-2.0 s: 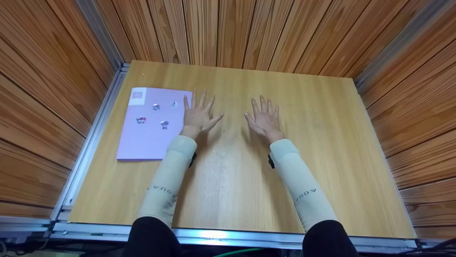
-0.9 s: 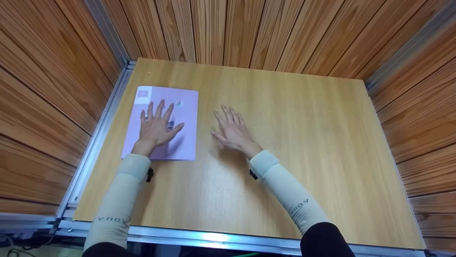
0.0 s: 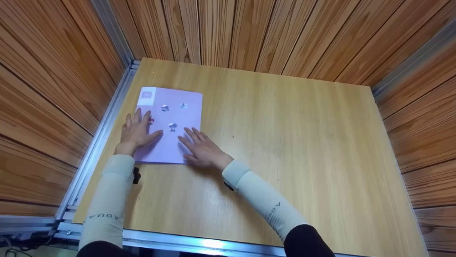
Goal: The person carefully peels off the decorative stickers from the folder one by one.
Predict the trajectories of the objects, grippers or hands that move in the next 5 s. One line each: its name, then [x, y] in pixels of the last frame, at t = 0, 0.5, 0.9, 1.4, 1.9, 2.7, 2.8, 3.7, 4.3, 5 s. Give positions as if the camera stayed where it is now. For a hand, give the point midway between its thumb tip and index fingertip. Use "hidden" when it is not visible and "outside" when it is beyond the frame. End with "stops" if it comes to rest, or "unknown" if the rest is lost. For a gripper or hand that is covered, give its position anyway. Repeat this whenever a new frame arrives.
lilac folder: [167, 125] [167, 125] [167, 126] [171, 126] [181, 127] [199, 127] [201, 127] [219, 129] [229, 131] [238, 132]
white and pale blue sticker: [183, 106] [183, 106] [184, 107] [186, 107] [196, 107] [212, 107] [215, 108] [232, 110] [242, 111] [251, 114]
purple cartoon sticker: [165, 108] [165, 108] [165, 110] [168, 110] [179, 111] [196, 111] [198, 111] [215, 113] [225, 114] [234, 116]
left hand: [159, 122] [157, 124] [159, 127] [162, 128] [170, 131] [186, 132] [189, 132] [204, 136] [212, 139] [222, 138]
right hand: [185, 146] [182, 150] [184, 152] [189, 151] [202, 149] [220, 147] [223, 147] [239, 151] [248, 152] unknown

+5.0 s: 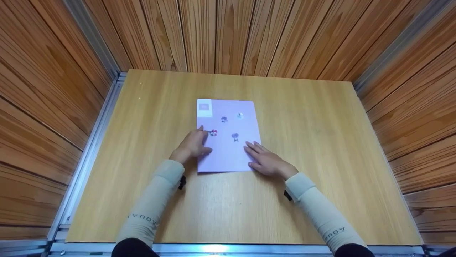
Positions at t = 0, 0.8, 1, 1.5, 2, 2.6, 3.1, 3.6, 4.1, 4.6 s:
lilac folder: [229, 135] [237, 136] [238, 135] [242, 136] stops
white and pale blue sticker: [240, 116] [250, 117] [251, 117] [255, 119] stops
purple cartoon sticker: [224, 119] [233, 120] [235, 120] [238, 121] stops
left hand: [213, 142] [222, 142] [224, 141] [227, 141] [227, 142] [229, 145] [235, 153] unknown

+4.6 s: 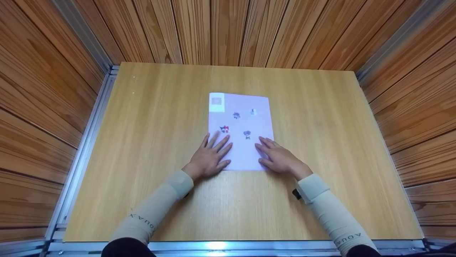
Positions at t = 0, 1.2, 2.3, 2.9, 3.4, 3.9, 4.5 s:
right hand: [261, 152] [261, 113] [255, 110] [257, 110] stops

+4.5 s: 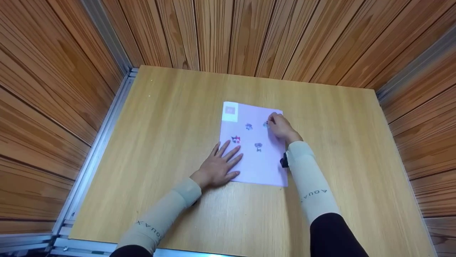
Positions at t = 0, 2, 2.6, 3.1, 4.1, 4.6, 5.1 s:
white and pale blue sticker: [266, 124] [312, 133] [315, 136] [315, 136] hidden [316, 137] [316, 137]
right hand: [272, 122] [320, 133] stops

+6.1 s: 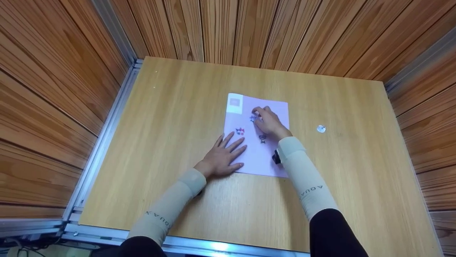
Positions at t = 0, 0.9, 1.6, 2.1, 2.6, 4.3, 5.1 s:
purple cartoon sticker: [253, 119] [253, 119] [253, 119] [252, 119] [253, 119] hidden [274, 120]

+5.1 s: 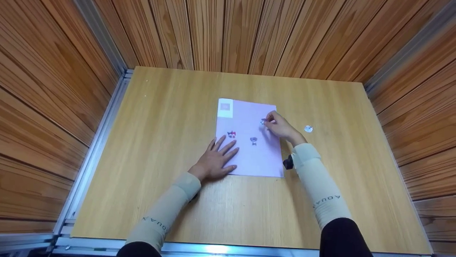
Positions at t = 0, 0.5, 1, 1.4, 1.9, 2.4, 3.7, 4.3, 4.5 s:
purple cartoon sticker: [264, 122] [282, 119] [290, 122] stops
right hand: [268, 122] [287, 120] [295, 122] [296, 120] [295, 121] [295, 121] [290, 122] [275, 129] [268, 132]

